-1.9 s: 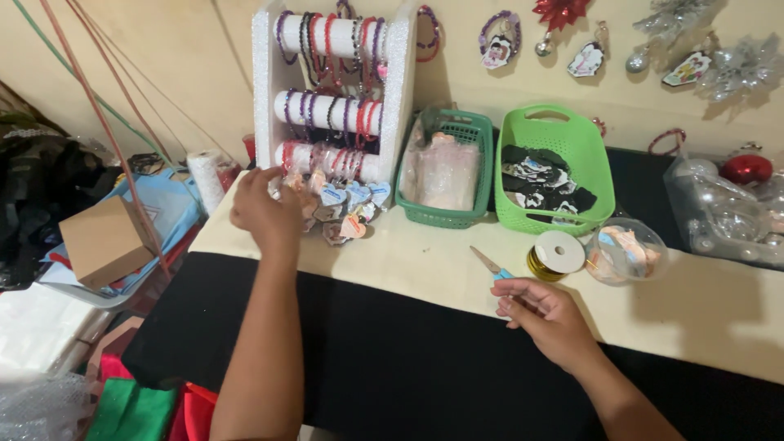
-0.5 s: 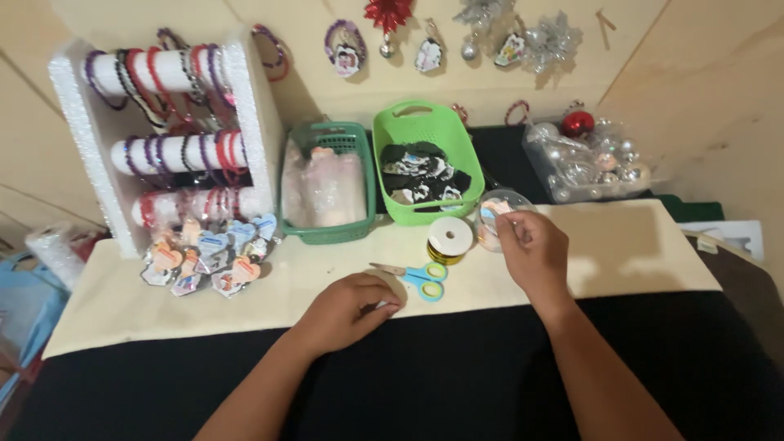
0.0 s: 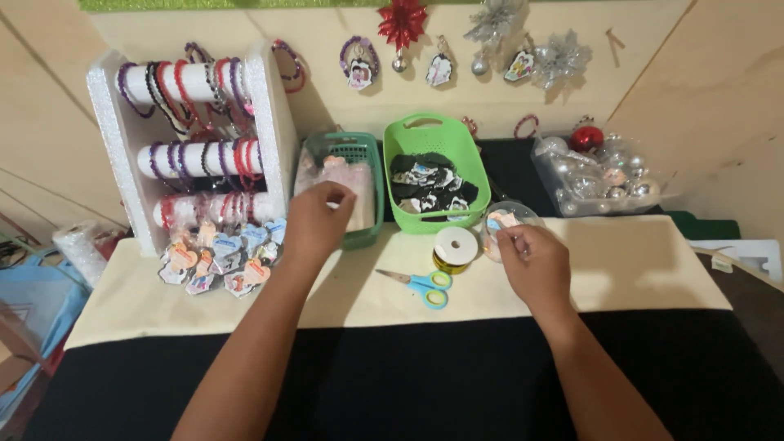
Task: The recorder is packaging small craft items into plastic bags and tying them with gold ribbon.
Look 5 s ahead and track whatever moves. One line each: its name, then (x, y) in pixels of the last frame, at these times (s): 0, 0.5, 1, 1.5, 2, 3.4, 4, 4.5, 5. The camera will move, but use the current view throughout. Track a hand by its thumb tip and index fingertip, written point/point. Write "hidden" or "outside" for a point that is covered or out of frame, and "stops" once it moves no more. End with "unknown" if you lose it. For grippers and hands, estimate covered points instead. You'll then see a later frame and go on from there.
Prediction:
small clear plastic bag: hidden hidden (344, 190) (390, 273) (417, 297) (418, 300) (404, 295) stops
left hand: (352, 196)/(347, 195) (349, 196)/(329, 190) (346, 181)/(334, 184) (374, 255)/(378, 255) (404, 291)/(412, 292) (407, 293)/(407, 275) (401, 289)/(405, 287) stops
right hand: (500, 235)/(507, 234) (500, 233)/(505, 232) (502, 232)/(507, 231) (440, 278)/(443, 264) (432, 287)/(436, 260) (425, 298)/(425, 277) (464, 248)/(467, 235) (416, 199)/(423, 192) (414, 212)/(420, 202)

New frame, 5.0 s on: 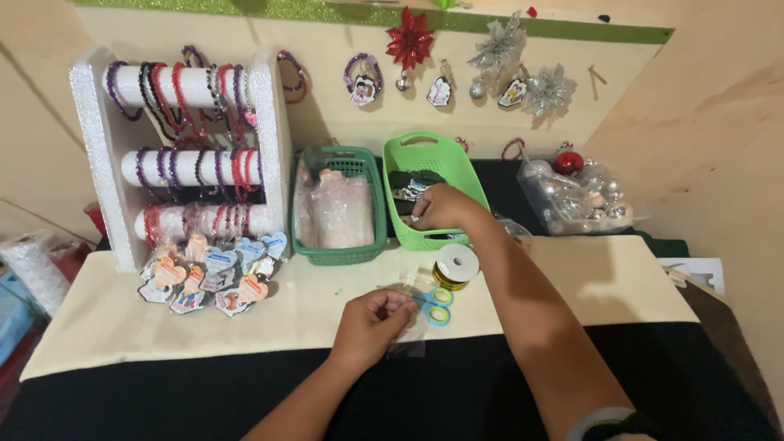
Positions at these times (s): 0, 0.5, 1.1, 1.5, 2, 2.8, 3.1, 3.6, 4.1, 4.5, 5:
small clear plastic bag: (409, 318) (408, 317) (409, 318) (408, 316) (413, 324) (422, 342) stops
black and white picture charm: hidden (428, 219) (445, 192) (451, 277) (444, 305) (444, 291) (436, 301) (432, 313) (426, 327) stops
left hand: (411, 309)/(412, 306) (409, 310)/(410, 306) (410, 308)/(410, 305) (404, 306)/(407, 302) (411, 309)/(412, 307) (426, 330)/(427, 327) (423, 328)/(426, 327) (425, 325)/(422, 330) (424, 326)/(429, 321) stops
right hand: (414, 229)/(419, 219) (433, 233)/(433, 211) (446, 189)/(446, 177) (460, 271)/(449, 263) (455, 302)/(459, 296) (458, 297)/(465, 279) (453, 301)/(455, 288) (448, 305)/(440, 296) (438, 317)/(432, 308) (438, 311)/(433, 300) (444, 307)/(433, 296)

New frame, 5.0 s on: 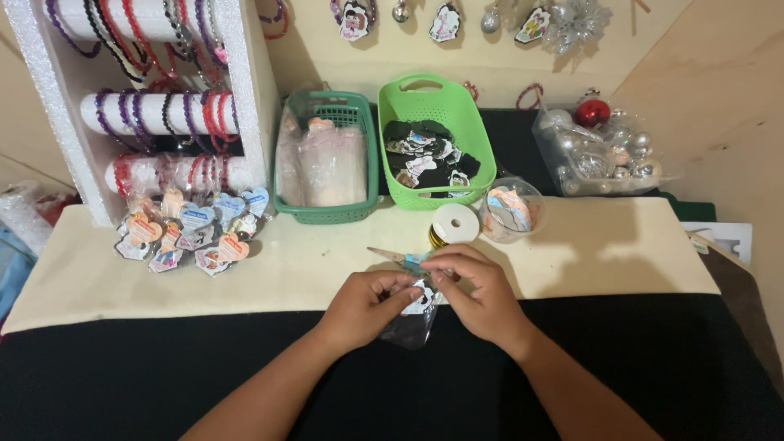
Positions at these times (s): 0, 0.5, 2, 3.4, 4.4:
small clear plastic bag: (413, 312) (415, 310) (433, 266) stops
black and white picture charm: (418, 298) (419, 299) (424, 266) (417, 266) (416, 271)
left hand: (417, 295)/(418, 292) (416, 292)/(416, 292) (411, 282)/(410, 273) stops
right hand: (436, 276)/(425, 264) (437, 271)/(432, 265) (440, 271)/(447, 268) (438, 274)/(438, 267) (435, 277)/(436, 273)

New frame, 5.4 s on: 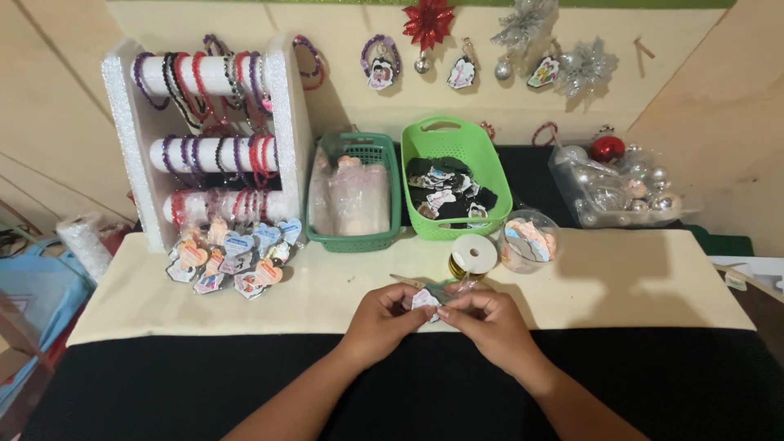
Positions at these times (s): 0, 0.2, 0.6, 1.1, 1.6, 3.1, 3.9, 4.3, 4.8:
left hand: (429, 313)/(430, 306) (428, 308)/(427, 308) (424, 308)/(425, 309) (420, 304)/(421, 300) (418, 302)/(422, 299) (420, 307)/(421, 295) (417, 303)/(417, 292) stops
right hand: (445, 314)/(443, 311) (445, 314)/(444, 312) (444, 315)/(444, 312) (444, 309)/(445, 308) (447, 305)/(447, 300) (452, 304)/(452, 296) (457, 302)/(449, 295) (455, 305)/(443, 293) (449, 310)/(445, 296)

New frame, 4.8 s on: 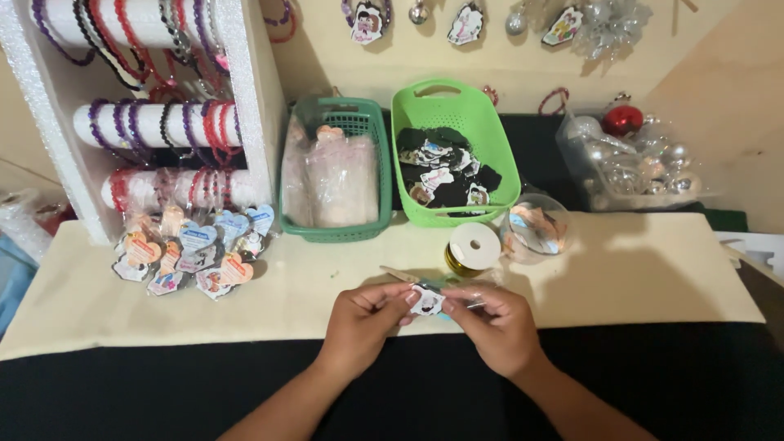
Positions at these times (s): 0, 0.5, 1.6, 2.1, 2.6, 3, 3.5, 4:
small clear plastic bag: (441, 300) (430, 290) (427, 318) (429, 314) (430, 320) stops
black and white picture charm: (426, 300) (413, 299) (425, 330) (424, 331) (430, 338) (429, 342) stops
left hand: (412, 300)/(420, 292) (398, 290)/(403, 291) (416, 315)/(422, 309) (422, 320)/(425, 314) (417, 311)/(424, 309) (419, 317)/(424, 309) (422, 320)/(427, 315) (422, 321)/(427, 316)
right hand: (450, 312)/(445, 296) (479, 286)/(502, 252) (438, 328)/(434, 314) (442, 319)/(435, 305) (444, 315)/(443, 306) (441, 315)/(437, 307) (441, 319)/(438, 314) (441, 320)/(432, 313)

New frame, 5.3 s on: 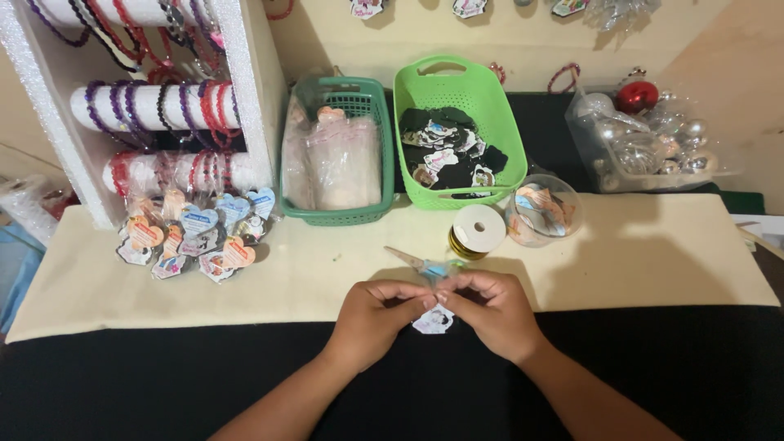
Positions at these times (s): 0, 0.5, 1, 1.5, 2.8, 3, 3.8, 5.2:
small clear plastic bag: (434, 305) (431, 309) (432, 322) (432, 309) (430, 315) (425, 310) (420, 304) (434, 299)
black and white picture charm: (432, 318) (430, 323) (428, 338) (428, 322) (425, 328) (419, 323) (420, 319) (429, 312)
right hand: (446, 297)/(443, 290) (444, 301)/(435, 294) (448, 310)/(451, 299) (441, 303)/(449, 300) (505, 240)/(509, 225) (494, 251)/(503, 219) (497, 241)/(496, 226) (457, 278)/(449, 284)

